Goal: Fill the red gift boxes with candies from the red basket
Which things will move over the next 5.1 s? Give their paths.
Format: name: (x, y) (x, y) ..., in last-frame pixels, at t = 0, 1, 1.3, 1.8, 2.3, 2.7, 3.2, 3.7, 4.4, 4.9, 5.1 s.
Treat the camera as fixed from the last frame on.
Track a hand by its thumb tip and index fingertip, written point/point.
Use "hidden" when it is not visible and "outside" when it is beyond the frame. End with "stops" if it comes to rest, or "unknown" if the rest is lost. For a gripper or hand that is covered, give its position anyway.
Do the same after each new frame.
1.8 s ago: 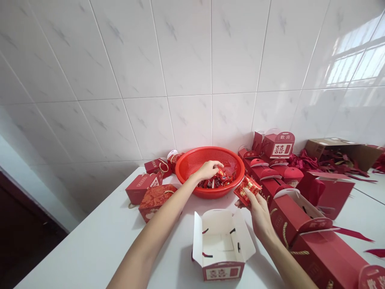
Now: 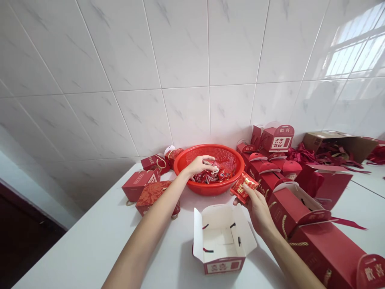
bunch of red and gold candy packets: (244, 187) (246, 187) (249, 186) (253, 186) (249, 188) (249, 188) (249, 189) (250, 188) (248, 189) (244, 209) (228, 229)
small dark red and white wrapped candy: (214, 169) (232, 172) (240, 177) hidden hidden hidden hidden hidden hidden hidden hidden
handful of small wrapped candies: hidden hidden hidden hidden hidden (216, 166) (218, 162) (219, 157) (217, 166) (218, 251) (218, 251)
left hand: (216, 170)/(216, 161) (235, 169)/(235, 162) (245, 172)/(246, 168) (218, 184)/(218, 176) (213, 183)/(219, 179) (214, 173)/(218, 164) (216, 185)/(220, 177) (216, 159)/(219, 155) (213, 165)/(215, 163) (214, 213)/(221, 212) (206, 221)/(210, 229)
right hand: (242, 183)/(239, 193) (245, 183)/(240, 182) (248, 183)/(244, 181) (251, 181)/(249, 182) (248, 184)/(246, 184) (247, 183)/(245, 185) (246, 185)/(245, 184) (249, 184)/(246, 185) (249, 183)/(245, 181) (241, 208)/(235, 207) (230, 214)/(223, 202)

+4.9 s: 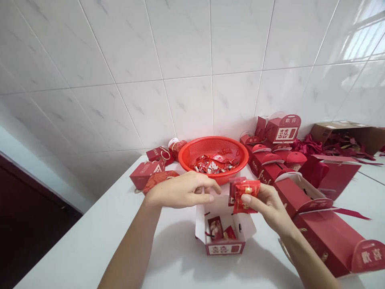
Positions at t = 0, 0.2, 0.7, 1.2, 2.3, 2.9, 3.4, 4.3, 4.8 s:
red gift box with dark red cord handles and white label: (224, 229) (224, 229) (223, 208) (222, 211) (223, 211) (223, 211) (225, 215) (308, 213) (348, 211)
bunch of red and gold candy packets: (244, 196) (228, 213) (218, 207) hidden hidden hidden hidden hidden hidden
left hand: (214, 199)/(222, 198) (207, 205)/(210, 213) (212, 198)/(215, 181) (216, 201)/(229, 189) (217, 195)/(211, 194) (201, 196)/(215, 183) (230, 192)/(237, 174) (233, 201)/(239, 191) (223, 161)/(226, 154)
right hand: (240, 194)/(235, 193) (229, 200)/(223, 189) (234, 186)/(233, 183) (223, 200)/(220, 183) (228, 200)/(226, 198) (228, 201)/(224, 201) (219, 190)/(227, 197) unknown

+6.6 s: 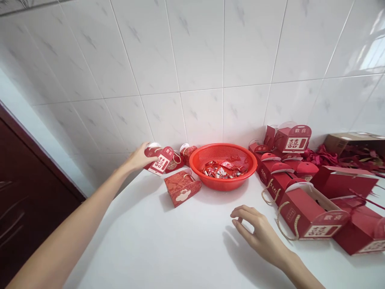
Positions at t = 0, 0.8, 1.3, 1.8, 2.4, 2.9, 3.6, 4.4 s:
red gift box with gold rope handles: (159, 159) (229, 211) (222, 214) (228, 218) (228, 221) (233, 222) (230, 217) (230, 217)
left hand: (160, 158)/(151, 143) (219, 239)/(235, 191) (224, 207)/(217, 210) (218, 221)/(236, 196) (212, 234)/(220, 188) (218, 234)/(220, 189) (221, 174)/(220, 168) (228, 154)/(226, 147)
right hand: (234, 220)/(231, 224) (236, 205)/(236, 188) (225, 222)/(233, 188) (226, 221)/(235, 183) (249, 201)/(241, 194) (246, 246)/(240, 197) (253, 200)/(250, 187) (255, 199)/(252, 189)

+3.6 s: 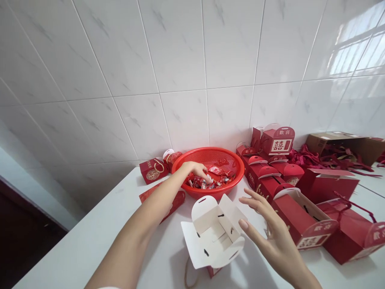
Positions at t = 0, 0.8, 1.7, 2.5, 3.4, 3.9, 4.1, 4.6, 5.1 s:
bunch of red snack packets with white label: hidden (212, 158) (254, 203) (267, 201) (263, 200) (261, 201) (261, 201) (258, 202) (256, 203)
left hand: (207, 184)/(207, 176) (214, 161)/(212, 153) (253, 208)/(259, 182) (195, 189)/(203, 179) (197, 172)/(202, 166) (197, 192)/(201, 190) (200, 192)/(202, 191) (202, 189)/(203, 188) (205, 176)/(208, 172)
right hand: (241, 219)/(237, 201) (242, 215)/(239, 203) (258, 203)/(249, 207) (271, 203)/(261, 200) (265, 200)/(257, 195) (263, 199)/(254, 195) (263, 201)/(254, 197) (261, 203)/(251, 197) (259, 201)/(250, 197)

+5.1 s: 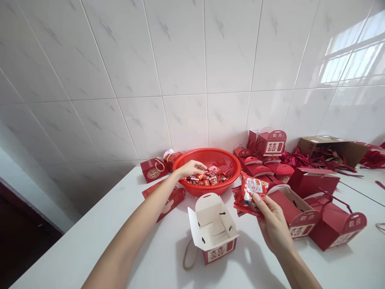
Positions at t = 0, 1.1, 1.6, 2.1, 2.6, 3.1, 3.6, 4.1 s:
red gift box with gold rope handles: (215, 230) (215, 230) (215, 230) (215, 234) (216, 235) (216, 236) (217, 238) (260, 274)
bunch of red snack packets with white label: (251, 195) (233, 201) (212, 228) (212, 228) hidden hidden hidden hidden
handful of small red candies: (200, 171) (214, 227) hidden hidden hidden hidden hidden hidden
left hand: (205, 175)/(207, 171) (203, 205)/(205, 209) (193, 213)/(202, 213) (197, 227)/(205, 211) (206, 222)/(211, 205) (218, 213)/(206, 225) (218, 237)/(213, 228) outside/(269, 274)
right hand: (253, 193)/(245, 190) (233, 204)/(225, 194) (220, 217)/(216, 203) (231, 247)/(223, 212) (225, 241)/(218, 215) (217, 230)/(220, 202) (224, 228)/(225, 218) outside/(263, 251)

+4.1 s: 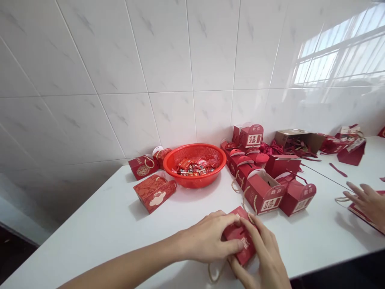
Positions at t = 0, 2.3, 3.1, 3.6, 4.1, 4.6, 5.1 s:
red gift box with round gold emblem: hidden hidden hidden (182, 206) (180, 211) (185, 227) (192, 220)
right hand: (237, 249)/(241, 219) (241, 218)/(238, 220) (231, 219)/(229, 221) (204, 204)/(198, 192) (190, 204)/(188, 197) (189, 219)/(182, 217) (202, 204)/(203, 191)

